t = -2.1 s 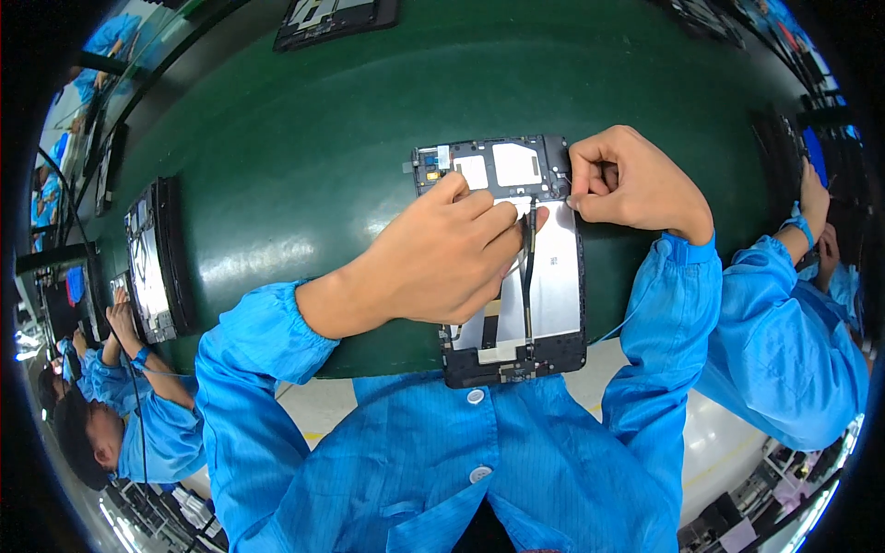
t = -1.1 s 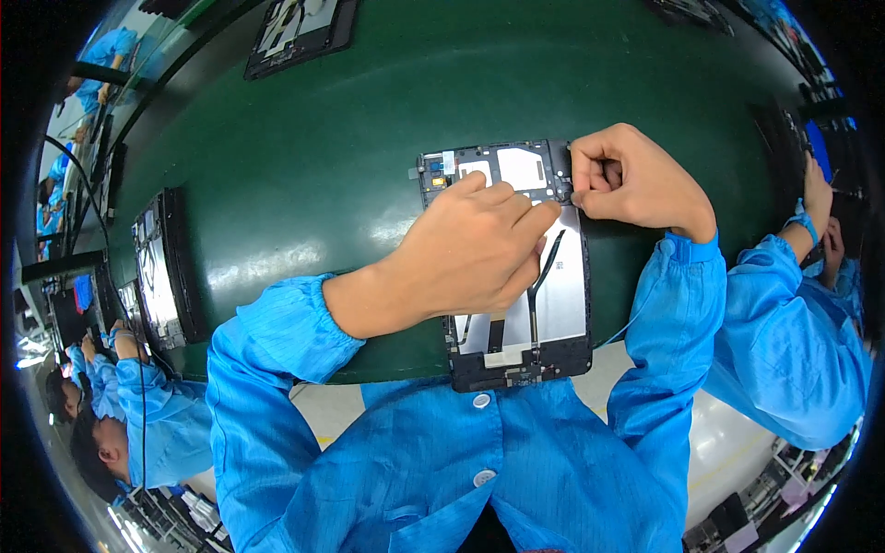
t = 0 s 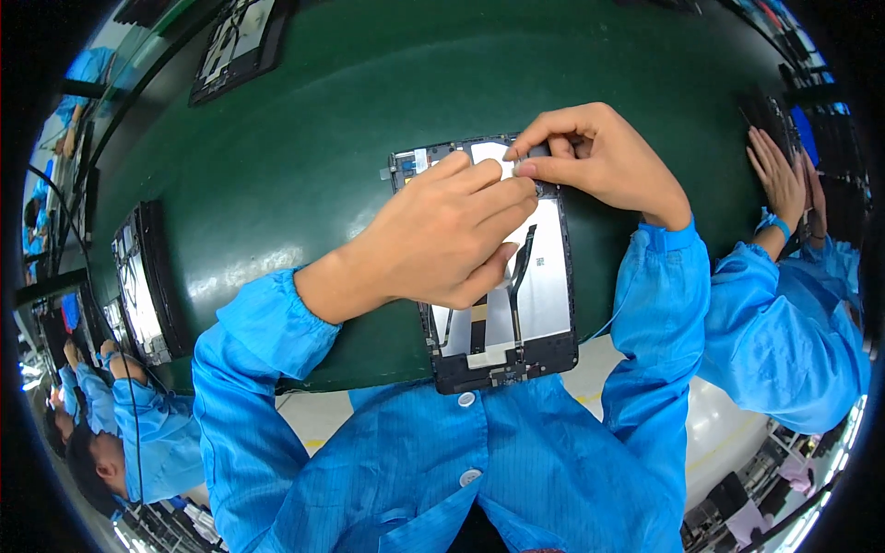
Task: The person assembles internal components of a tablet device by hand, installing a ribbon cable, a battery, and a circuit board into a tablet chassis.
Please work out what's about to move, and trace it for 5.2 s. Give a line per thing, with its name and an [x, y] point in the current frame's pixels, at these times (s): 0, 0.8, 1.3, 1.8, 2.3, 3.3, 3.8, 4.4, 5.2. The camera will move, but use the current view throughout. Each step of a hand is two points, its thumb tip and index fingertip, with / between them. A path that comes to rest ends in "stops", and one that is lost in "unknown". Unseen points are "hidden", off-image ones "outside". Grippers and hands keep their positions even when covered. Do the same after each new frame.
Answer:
open tablet chassis with ribbon cables: [491, 259] [486, 259] [491, 263] [476, 268] [482, 265] [482, 267] [488, 270] [494, 276] [492, 263]
left hand: [487, 256]/[527, 204] [496, 260]/[527, 204] [431, 204]/[454, 189] [413, 363]/[419, 326] [417, 365]/[423, 323] [430, 391]/[423, 329] [420, 380]/[425, 297] [430, 367]/[436, 286] [440, 346]/[437, 283]
right hand: [527, 174]/[507, 148] [543, 196]/[501, 138] [541, 192]/[505, 138] [473, 283]/[455, 275] [471, 290]/[459, 287] [446, 264]/[431, 260] [444, 243]/[424, 230] [456, 241]/[440, 230] [461, 240]/[442, 229]

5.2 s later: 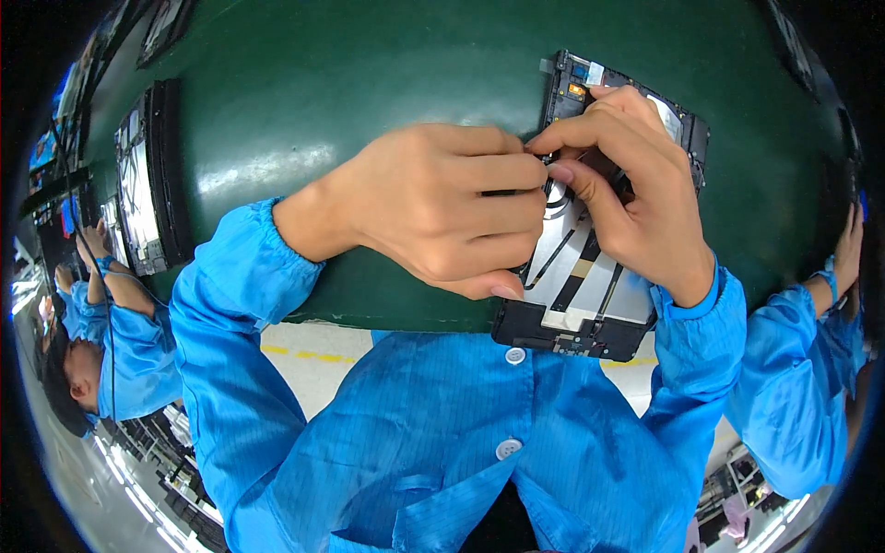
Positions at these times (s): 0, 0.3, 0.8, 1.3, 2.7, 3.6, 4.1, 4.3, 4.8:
open tablet chassis with ribbon cables: [603, 207] [612, 196] [629, 210] [640, 267] [604, 248] [672, 272] [625, 203] [661, 165] outside
open tablet chassis with ribbon cables: hidden hidden [753, 8] [753, 8] [753, 8] [753, 8] [753, 8] [753, 8] outside
left hand: [517, 294]/[523, 213] [511, 267]/[514, 205] [530, 230]/[531, 175] [537, 186]/[557, 156] [553, 143]/[579, 120] [539, 192]/[573, 119] [538, 344]/[601, 329] [554, 273]/[636, 256] outside
right hand: [565, 169]/[550, 148] [562, 151]/[555, 134] [571, 141]/[576, 127] [588, 136]/[598, 111] [610, 112]/[619, 67] [588, 103]/[581, 54] [743, 62]/[773, 52] [731, 55]/[746, 44] [675, 18]/outside

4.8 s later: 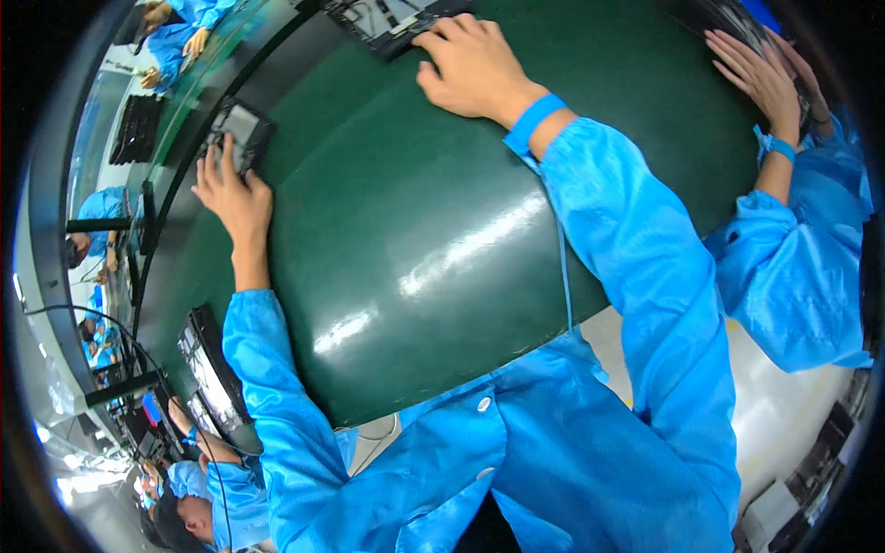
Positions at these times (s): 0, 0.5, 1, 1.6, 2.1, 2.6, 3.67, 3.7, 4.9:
open tablet chassis with ribbon cables: [235, 141] [192, 178] [192, 178] [192, 178] [192, 178] [192, 178] hidden hidden hidden
open tablet chassis with ribbon cables: [391, 17] [369, 4] [356, 1] outside [336, 122] [350, 182] [373, 269] [372, 273] [300, 248]
left hand: [250, 171]/[233, 133] [260, 165]/[259, 121] [262, 167]/[262, 129] [268, 172]/[280, 135] [270, 174]/[277, 136] [288, 168]/[289, 134] [368, 231]/[352, 149] [366, 233]/[352, 148] [352, 263]/[346, 145]
right hand: [425, 66]/[418, 40] [394, 54]/[400, 21] [395, 3]/[410, 5] [366, 40]/[377, 24] [344, 268]/[314, 239] [357, 202]/[329, 181] [389, 139]/[404, 132] [390, 140]/[407, 131] [373, 159]/[384, 150]

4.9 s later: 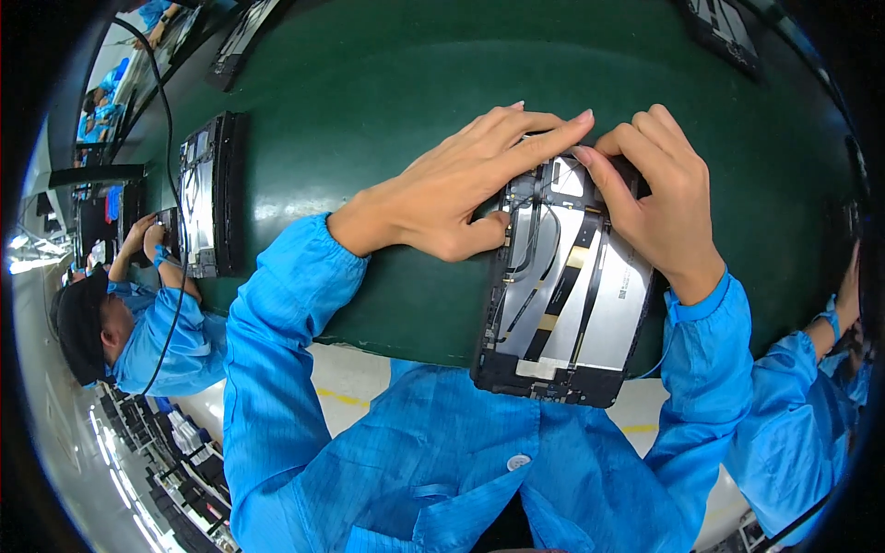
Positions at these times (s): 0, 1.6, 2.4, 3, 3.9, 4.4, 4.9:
open tablet chassis with ribbon cables: [567, 265] [554, 247] [558, 245] [547, 236] [556, 248] stops
left hand: [484, 225]/[579, 121] [475, 197]/[551, 83] [470, 202]/[500, 166] [494, 253]/[495, 195] [484, 232]/[504, 201] [483, 261]/[499, 229] [514, 323]/[559, 274]
right hand: [588, 155]/[608, 160] [573, 191]/[603, 196] [588, 211]/[623, 214] [588, 218]/[621, 216] [592, 181]/[628, 183] [594, 178]/[624, 180] [601, 184]/[626, 181]

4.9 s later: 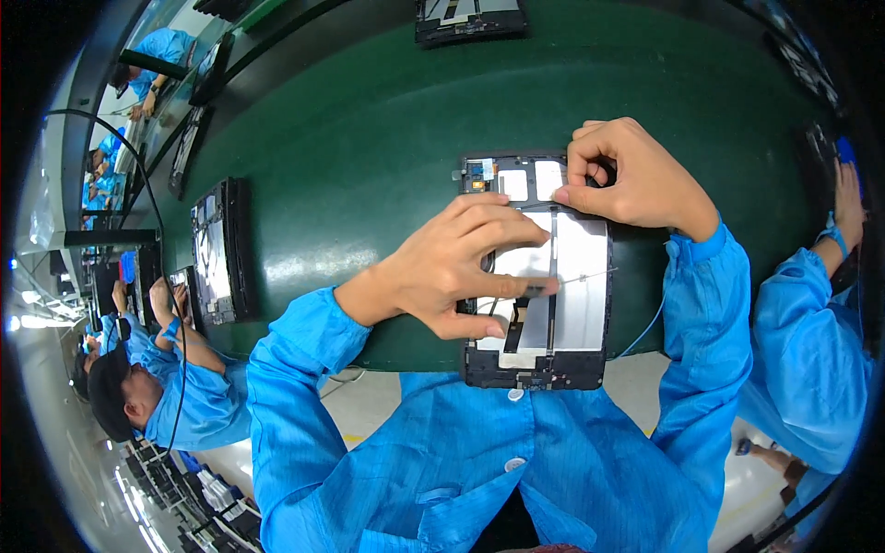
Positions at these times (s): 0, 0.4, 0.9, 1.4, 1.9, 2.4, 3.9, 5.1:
left hand: [505, 335]/[541, 286] [507, 326]/[548, 279] [521, 318]/[554, 283] [551, 273]/[561, 247] [559, 262]/[583, 230] [559, 260]/[580, 228] [540, 247]/[564, 226] [527, 252]/[560, 222]
right hand: [565, 198]/[589, 191] [595, 201]/[618, 204] [601, 214]/[640, 213] [604, 222]/[645, 219] [605, 230]/[646, 224] [607, 229]/[643, 222] [579, 200]/[598, 197] [569, 214]/[555, 126]

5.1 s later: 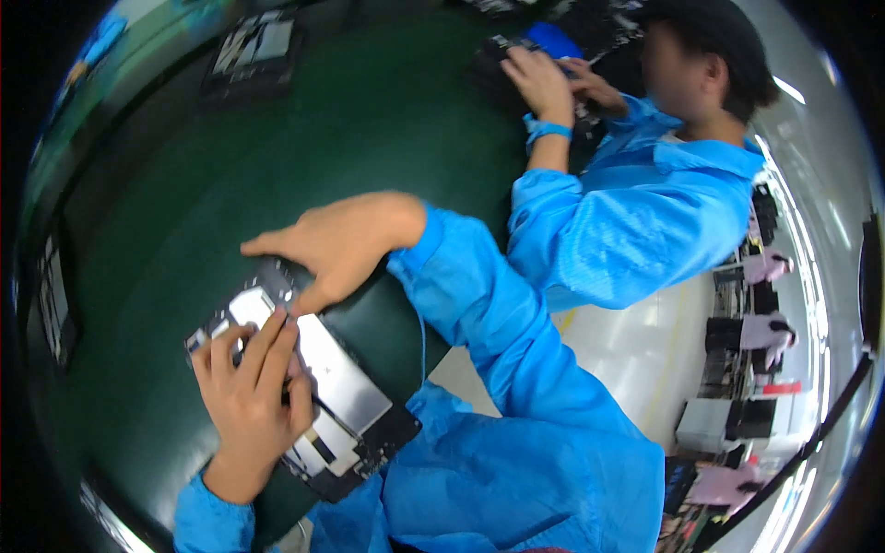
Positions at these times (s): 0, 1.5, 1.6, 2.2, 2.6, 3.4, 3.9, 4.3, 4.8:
open tablet chassis with ribbon cables: [300, 376] [319, 366] [322, 367] [327, 367] [326, 369] [346, 360] [355, 357] [359, 360] [354, 351]
left hand: [286, 369]/[289, 326] [328, 362]/[339, 321] [332, 362]/[344, 321] [339, 365]/[351, 321] [342, 366]/[352, 322] [359, 359]/[366, 308] [372, 352]/[373, 304] [387, 363]/[367, 318] [301, 447]/[290, 417]
right hand: [295, 308]/[241, 242] [345, 297]/[299, 262] [350, 298]/[304, 262] [358, 295]/[307, 261] [358, 299]/[306, 261] [372, 292]/[319, 255] [382, 288]/[331, 255] [386, 287]/[329, 249] [359, 272]/[322, 234]

